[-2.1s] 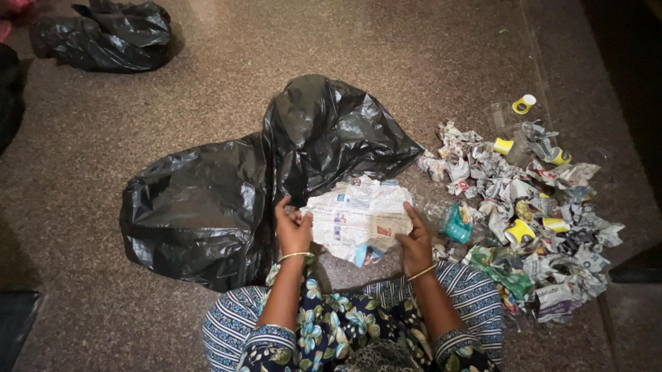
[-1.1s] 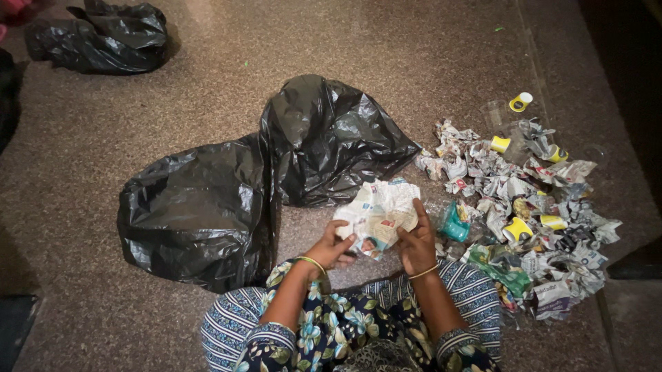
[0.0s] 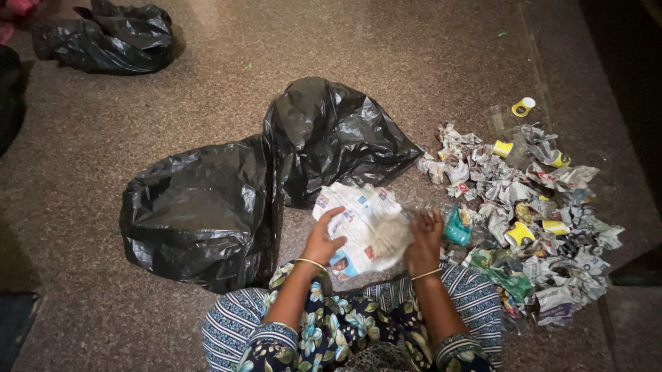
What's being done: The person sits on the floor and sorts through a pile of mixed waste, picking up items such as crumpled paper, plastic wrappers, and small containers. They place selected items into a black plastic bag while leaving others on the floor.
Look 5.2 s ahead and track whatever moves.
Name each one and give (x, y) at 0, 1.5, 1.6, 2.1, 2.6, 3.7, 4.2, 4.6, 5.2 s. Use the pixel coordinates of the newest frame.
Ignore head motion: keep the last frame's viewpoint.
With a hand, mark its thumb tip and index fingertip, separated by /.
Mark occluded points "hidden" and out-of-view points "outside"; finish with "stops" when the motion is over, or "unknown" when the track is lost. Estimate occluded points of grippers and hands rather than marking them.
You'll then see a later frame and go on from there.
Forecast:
newspaper sheet: (362, 228) (368, 226) (368, 225) (367, 226) (367, 225) (368, 239) (365, 244) (370, 242) (373, 238)
left hand: (345, 241)/(344, 209) (305, 209)/(287, 197) (300, 206)/(280, 195) (293, 201)/(305, 207) (312, 205)/(319, 219) (346, 237)/(337, 211) (332, 229)/(332, 217) (317, 219)/(317, 212) (332, 216)/(299, 196)
right hand: (415, 219)/(433, 207) (397, 232)/(396, 223) (397, 232)/(397, 224) (397, 233)/(398, 223) (397, 233)/(397, 223) (385, 239)/(388, 224) (393, 235)/(395, 224) (402, 230)/(397, 226) (403, 228)/(399, 225)

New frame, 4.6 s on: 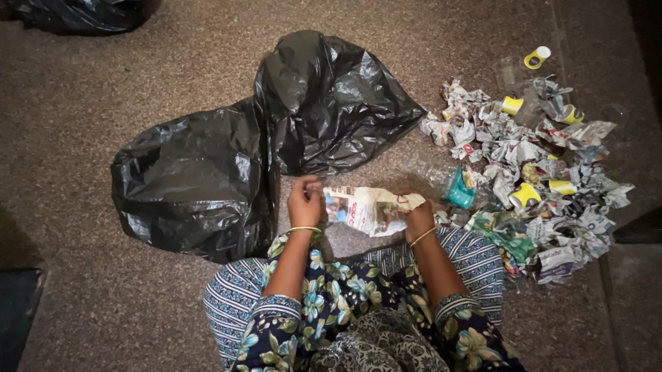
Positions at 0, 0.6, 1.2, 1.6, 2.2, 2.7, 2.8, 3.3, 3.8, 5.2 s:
newspaper sheet: (371, 210) (374, 206) (365, 198) (365, 208) (369, 218) (375, 215) (377, 216) (371, 215) (369, 217) (356, 211)
left hand: (316, 188)/(315, 181) (331, 184)/(297, 165) (372, 221)/(348, 181) (368, 233)/(370, 213) (363, 244)/(363, 236) (373, 228)/(372, 214) (371, 224)/(366, 208) (368, 223)/(359, 187) (365, 223)/(364, 200) (347, 212)/(350, 202)
right hand: (404, 197)/(399, 193) (406, 195)/(401, 192) (385, 210)/(377, 189) (374, 209)/(369, 188) (369, 215)/(361, 205) (377, 213)/(372, 202) (380, 219)/(371, 204) (379, 220)/(374, 195) (382, 223)/(372, 205) (376, 210)/(374, 196)

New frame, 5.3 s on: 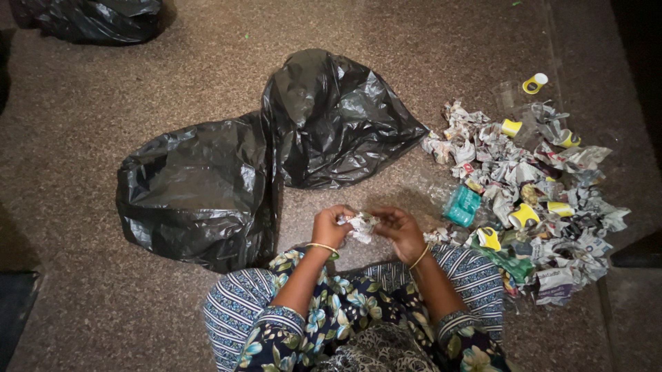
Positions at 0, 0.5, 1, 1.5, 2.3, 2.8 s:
left hand: (350, 225)/(353, 216) (357, 233)/(358, 225) (368, 239)/(361, 207) (370, 247)/(362, 221) (364, 238)/(357, 233) (333, 219)/(328, 207)
right hand: (377, 226)/(375, 211) (370, 235)/(368, 220) stops

